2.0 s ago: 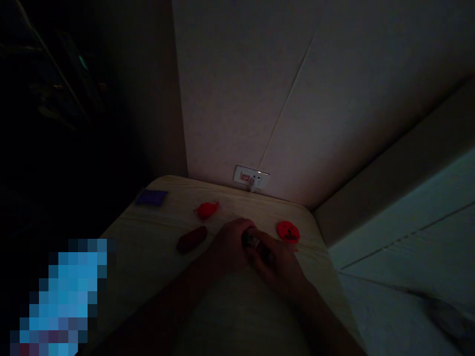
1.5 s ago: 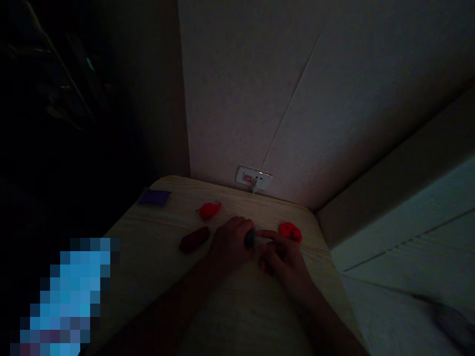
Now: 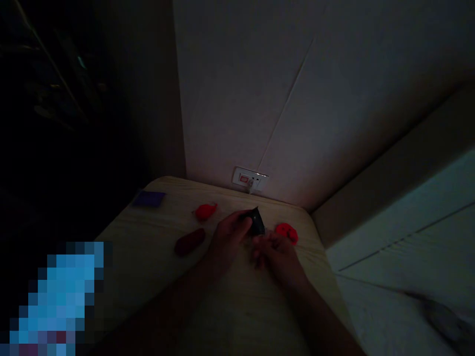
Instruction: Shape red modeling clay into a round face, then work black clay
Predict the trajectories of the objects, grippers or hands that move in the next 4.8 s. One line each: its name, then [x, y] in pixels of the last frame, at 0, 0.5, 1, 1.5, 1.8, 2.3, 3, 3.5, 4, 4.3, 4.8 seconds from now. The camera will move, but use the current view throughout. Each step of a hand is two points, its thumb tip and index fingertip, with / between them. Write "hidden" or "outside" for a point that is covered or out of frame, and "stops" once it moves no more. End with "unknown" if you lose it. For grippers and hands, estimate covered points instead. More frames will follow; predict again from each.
black clay in clear wrapper: [255, 222] [255, 231] [249, 241] [247, 236] [248, 239] [252, 238] [250, 239] [262, 242] [259, 243] [259, 249] [255, 240]
left hand: [252, 218]/[253, 214] [264, 234]/[263, 228] [262, 253]/[259, 249] [265, 246]/[256, 241] [268, 246]/[256, 244] [266, 245]/[256, 242] [260, 250]/[255, 232] [242, 220]/[244, 211] [274, 249]/[275, 248] [267, 239]/[270, 244] [259, 226]/[262, 236]
right hand: [253, 238]/[258, 245] [265, 235]/[260, 225] [258, 242]/[253, 240] [259, 236]/[257, 232] [260, 235]/[263, 244] [267, 232]/[266, 242] [258, 258]/[246, 229] [252, 244]/[259, 251] [240, 263]/[242, 256] [243, 270]/[245, 252] [240, 261]/[243, 258]

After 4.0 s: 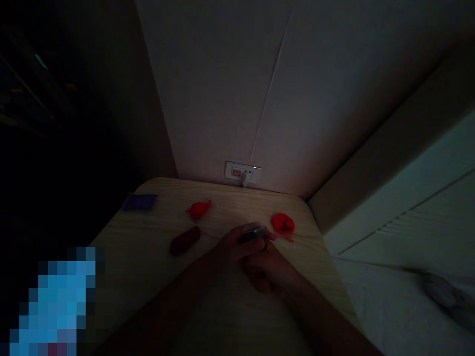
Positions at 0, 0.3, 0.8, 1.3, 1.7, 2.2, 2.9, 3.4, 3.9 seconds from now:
black clay in clear wrapper: [254, 235] [255, 242] [251, 232] [245, 224] [245, 223] [245, 229] [242, 223] [245, 221] [257, 213]
left hand: [268, 240]/[270, 239] [261, 231]/[267, 236] [253, 219]/[258, 228] [252, 217]/[257, 225] [262, 232]/[252, 223] [260, 237]/[250, 234] [243, 211]/[243, 224] [251, 214]/[246, 223] [249, 223]/[249, 232]
right hand: [236, 257]/[238, 250] [240, 264]/[242, 246] [236, 255]/[240, 251] [240, 242]/[244, 251] [265, 224]/[262, 231] [257, 228]/[261, 229] [243, 237]/[248, 241] [253, 232]/[256, 239] [259, 227]/[263, 237]

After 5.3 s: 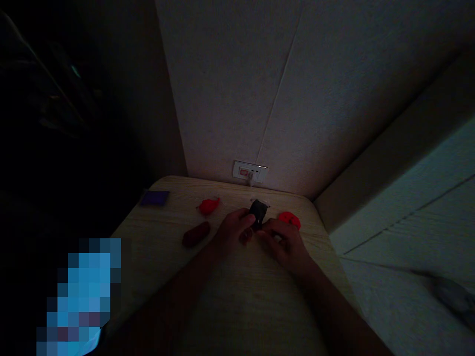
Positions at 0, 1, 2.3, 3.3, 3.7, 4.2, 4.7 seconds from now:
black clay in clear wrapper: [258, 214] [252, 226] [238, 218] [249, 226] [249, 224] [247, 217] [248, 215]
left hand: [255, 215]/[253, 223] [269, 239]/[263, 223] [238, 195]/[244, 209] [257, 211]/[256, 220] [260, 218]/[258, 216] [262, 227]/[258, 217] [260, 221]/[256, 223]
right hand: [260, 233]/[262, 241] [254, 240]/[256, 244] [250, 233]/[251, 239] [259, 238]/[261, 239] [262, 236]/[265, 237] [260, 221]/[264, 231] [260, 222]/[261, 227]

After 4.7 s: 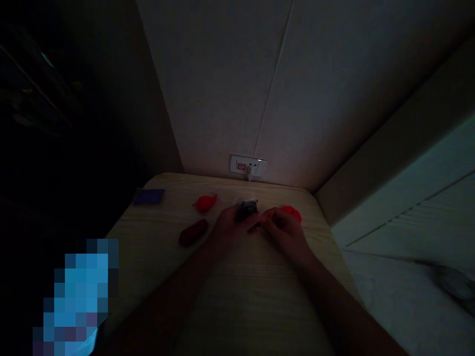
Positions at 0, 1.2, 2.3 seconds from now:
black clay in clear wrapper: [247, 211] [245, 224] [248, 234]
left hand: [259, 216]/[255, 219] [251, 227]/[249, 226] [255, 240]/[250, 240]
right hand: [259, 217]/[261, 223] [255, 238]/[247, 220] [249, 249]/[241, 233]

